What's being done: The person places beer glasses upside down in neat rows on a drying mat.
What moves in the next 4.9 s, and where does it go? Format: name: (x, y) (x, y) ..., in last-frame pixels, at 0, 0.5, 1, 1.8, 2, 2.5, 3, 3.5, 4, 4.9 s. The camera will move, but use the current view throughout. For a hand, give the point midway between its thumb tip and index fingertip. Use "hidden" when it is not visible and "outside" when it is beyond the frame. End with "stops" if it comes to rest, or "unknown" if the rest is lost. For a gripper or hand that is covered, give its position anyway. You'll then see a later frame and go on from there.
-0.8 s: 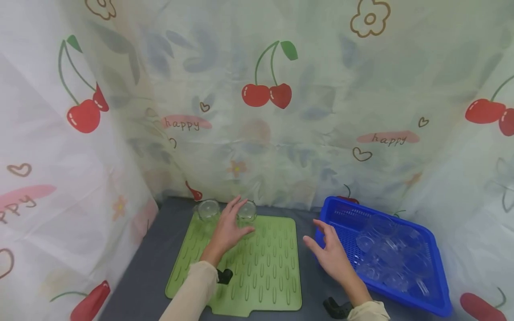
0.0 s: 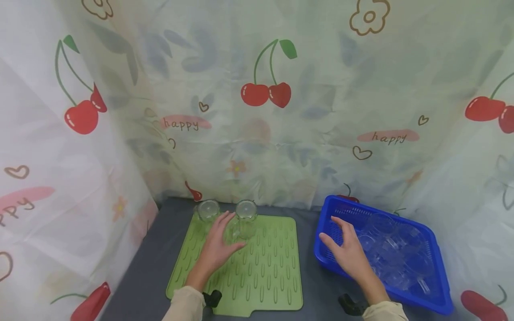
clear glass beer mug: (373, 264) (373, 264) (373, 264) (373, 264) (373, 264) (373, 264) (373, 264) (373, 264) (369, 262) (366, 257)
left hand: (241, 225) (234, 235) (224, 244) (216, 249) (215, 250) (214, 256) stops
right hand: (325, 221) (334, 221) (345, 221) (357, 223) (360, 225) (363, 229) (363, 235) (362, 247) (361, 245) (354, 246)

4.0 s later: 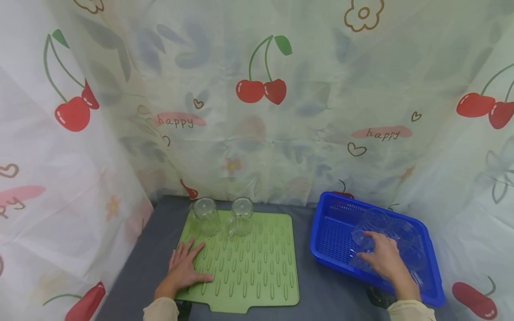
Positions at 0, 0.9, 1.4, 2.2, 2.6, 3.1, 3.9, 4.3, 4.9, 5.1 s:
clear glass beer mug: (364, 257) (361, 252) (358, 251) (353, 246) (350, 241) (343, 237) (326, 230) (320, 234) (309, 230) (304, 229)
right hand: (356, 240) (349, 242) (350, 241) (352, 230) (352, 223) (349, 220) (339, 216) (332, 219) (321, 217) (317, 217)

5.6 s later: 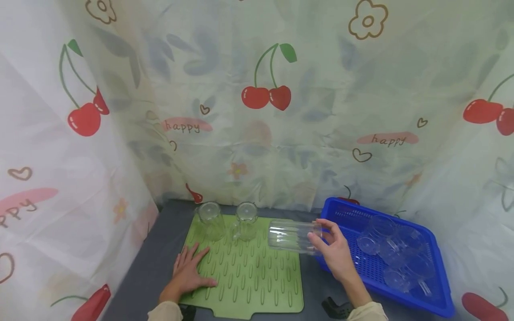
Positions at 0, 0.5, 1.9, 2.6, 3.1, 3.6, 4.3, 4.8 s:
clear glass beer mug: (296, 235) (288, 240) (277, 254) (272, 257) (268, 258) (269, 257) (271, 257) (273, 253)
left hand: (215, 259) (213, 258) (239, 242) (258, 246) (261, 248) (263, 244) (266, 243) (272, 238)
right hand: (311, 225) (303, 229) (293, 236) (289, 238) (286, 238) (284, 239) (283, 243) (285, 244)

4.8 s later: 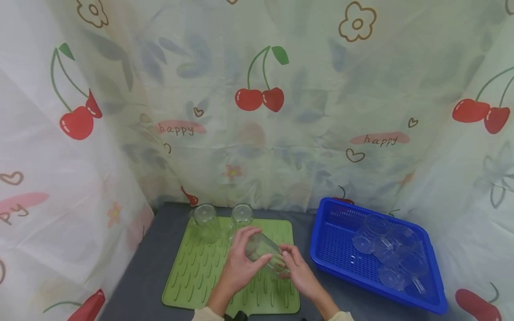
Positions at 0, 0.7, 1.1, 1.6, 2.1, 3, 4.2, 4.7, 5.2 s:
clear glass beer mug: (268, 254) (273, 243) (273, 234) (276, 230) (276, 225) stops
left hand: (267, 239) (273, 229) (276, 224) (282, 224) (283, 221) (285, 217) (288, 217) (287, 221) (286, 226)
right hand: (281, 245) (289, 242) (299, 238) (312, 233) (314, 231) (314, 231) (323, 226) (324, 222) (329, 220)

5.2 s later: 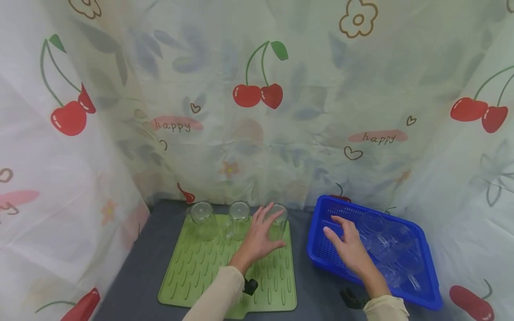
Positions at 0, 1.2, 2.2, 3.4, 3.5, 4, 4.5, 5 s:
clear glass beer mug: (369, 231) (369, 231) (369, 231) (369, 231) (369, 231) (369, 231) (362, 235) (359, 236)
left hand: (284, 224) (268, 244) (240, 244) (200, 247) (199, 248) (198, 250) (200, 253) (201, 255)
right hand: (326, 219) (343, 206) (347, 211) (354, 213) (354, 214) (358, 217) (358, 219) (354, 221)

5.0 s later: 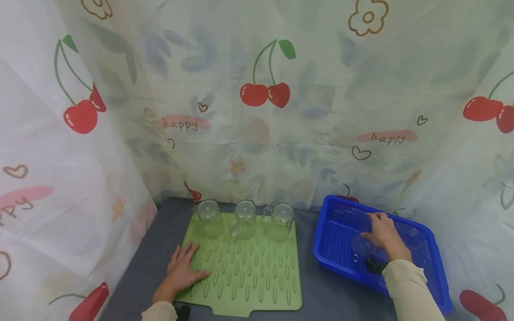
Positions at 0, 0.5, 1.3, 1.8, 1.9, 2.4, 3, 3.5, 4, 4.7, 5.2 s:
clear glass beer mug: (367, 237) (366, 237) (365, 238) (363, 237) (363, 236) (361, 230) (356, 221) (347, 214) (338, 214) (319, 223) (308, 223)
right hand: (361, 222) (360, 222) (360, 222) (358, 223) (358, 223) (359, 219) (356, 211) (350, 206) (346, 205) (330, 212) (323, 215)

